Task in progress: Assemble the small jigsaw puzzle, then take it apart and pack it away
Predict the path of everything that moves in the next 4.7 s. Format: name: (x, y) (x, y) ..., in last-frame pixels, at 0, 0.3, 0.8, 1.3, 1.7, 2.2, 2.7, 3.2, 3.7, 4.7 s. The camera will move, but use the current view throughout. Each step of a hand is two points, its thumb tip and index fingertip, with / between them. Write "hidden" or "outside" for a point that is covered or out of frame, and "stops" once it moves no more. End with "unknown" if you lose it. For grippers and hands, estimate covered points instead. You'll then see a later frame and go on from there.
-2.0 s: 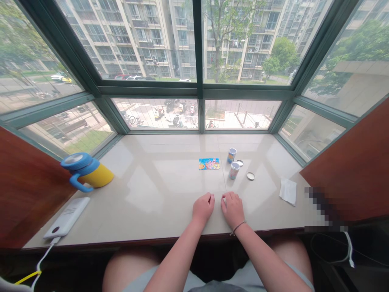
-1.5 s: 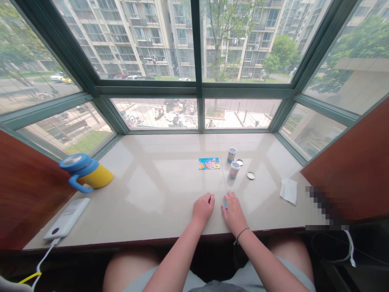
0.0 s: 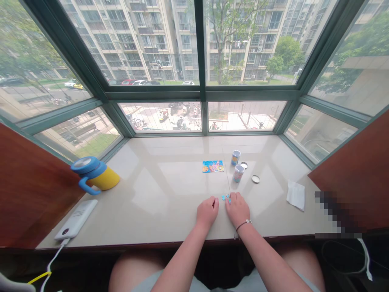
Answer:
loose blue jigsaw pieces: (225, 198) (228, 195) (226, 195) (227, 196) (227, 196) hidden hidden hidden (234, 208) (234, 208)
right hand: (228, 199)/(231, 198) (224, 198)/(228, 193) (226, 196)/(227, 196) (227, 196)/(227, 199) (228, 196)/(228, 195) (226, 196)/(228, 200) (225, 196)/(228, 200) (225, 196)/(227, 201) (247, 187)/(245, 196) (253, 151)/(244, 157)

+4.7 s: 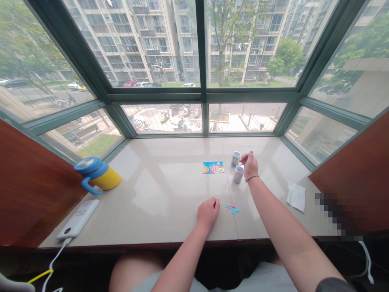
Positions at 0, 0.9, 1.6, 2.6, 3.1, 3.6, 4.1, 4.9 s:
right hand: (253, 152)/(244, 159) (238, 213)/(233, 204) (233, 210)/(234, 209) (235, 211)/(236, 210) (234, 215)/(234, 217) (233, 211)/(234, 209) (229, 206)/(230, 203) (229, 209)/(229, 207)

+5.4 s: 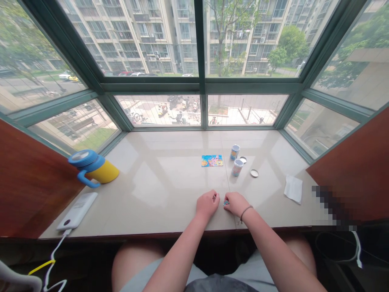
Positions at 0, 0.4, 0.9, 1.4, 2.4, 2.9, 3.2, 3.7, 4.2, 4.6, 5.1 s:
pink and teal puzzle can: (237, 167) (237, 167) (237, 167) (237, 167) (237, 167) (237, 167) (237, 167) (237, 167) (237, 167) (234, 169) (228, 186)
round metal lid: (254, 173) (254, 173) hidden hidden (250, 174) (247, 171) (246, 169) (243, 160) (238, 159) (234, 162) (228, 181)
loose blue jigsaw pieces: (227, 202) (228, 199) (241, 167) (239, 160) hidden hidden hidden hidden hidden hidden hidden
right hand: (227, 207)/(227, 203) (226, 204)/(228, 202) (237, 170)/(241, 170) (239, 162)/(240, 160) (250, 176)/(252, 174) (247, 175)/(249, 165) (246, 173)/(247, 163) (242, 167)/(245, 157) (236, 163)/(237, 156) (234, 164)/(235, 162) (227, 179)/(227, 179)

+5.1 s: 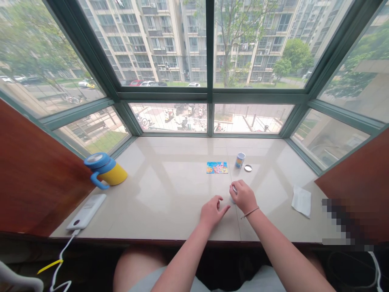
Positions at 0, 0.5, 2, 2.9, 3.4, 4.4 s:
pink and teal puzzle can: (234, 195) (223, 212) (224, 212) (223, 213) (228, 219) outside
round metal lid: (235, 189) (224, 208) (226, 206) (225, 210) (236, 217) hidden
left hand: (227, 207)/(222, 202) (226, 213)/(227, 205) (227, 214)/(227, 206) (227, 218)/(225, 208) (232, 228)/(228, 217) outside
right hand: (233, 187)/(233, 187) (222, 207)/(220, 206) (226, 212)/(222, 199) (230, 217)/(224, 210) (237, 227)/(230, 214) outside

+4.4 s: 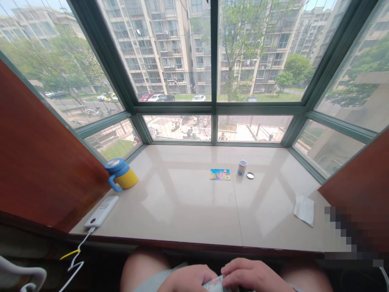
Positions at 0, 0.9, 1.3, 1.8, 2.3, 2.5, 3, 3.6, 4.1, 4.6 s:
pink and teal puzzle can: (214, 286) (227, 252) (225, 265) (239, 263) (239, 264) (242, 262) outside (240, 265) (240, 274) (240, 256)
round metal lid: hidden (241, 249) (239, 257) (251, 256) (248, 253) (248, 252) (249, 248) (250, 244) (251, 245) (246, 241)
left hand: outside (233, 274)/(233, 256) (235, 286)/(237, 276) (249, 287)/(244, 269) (247, 283)/(241, 261) (244, 280)/(240, 251) outside (248, 271)/(246, 273) (242, 269)/(251, 280) (248, 274)/(242, 266)
right hand: outside/(223, 289) (240, 263)/(233, 238) (244, 272)/(232, 247) (250, 241)/(234, 245) (245, 239)/(233, 241) (247, 236)/(236, 238) (250, 269)/(236, 267) (257, 235)/(238, 234) (258, 258)/(242, 239) (244, 245)/(240, 241)

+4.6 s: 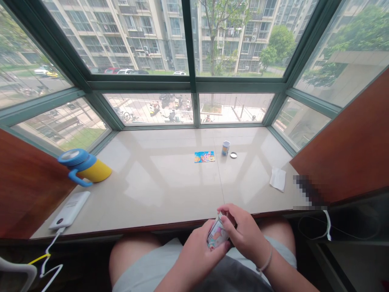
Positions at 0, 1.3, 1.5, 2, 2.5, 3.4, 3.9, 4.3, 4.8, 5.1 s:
pink and teal puzzle can: (218, 233) (204, 275) (212, 243) (214, 238) (158, 192) (136, 189) stops
round metal lid: (223, 219) (221, 235) (221, 238) (182, 205) (158, 185) (132, 184) stops
blue and orange puzzle can: (226, 148) (226, 148) (226, 148) (226, 148) (226, 148) (226, 148) (226, 148) (223, 149) (213, 170) (209, 177)
left hand: (227, 243)/(222, 237) (213, 290)/(215, 279) (216, 257)/(212, 244) (211, 247)/(213, 227) (167, 192)/(159, 191) unknown
right hand: (223, 220)/(220, 217) (220, 288)/(211, 258) (219, 229)/(217, 233) (220, 220)/(221, 234) (230, 222)/(232, 224) (240, 198)/(241, 201) (228, 157)/(229, 153) (222, 154)/(222, 151) (215, 168)/(215, 172) (211, 183)/(209, 185)

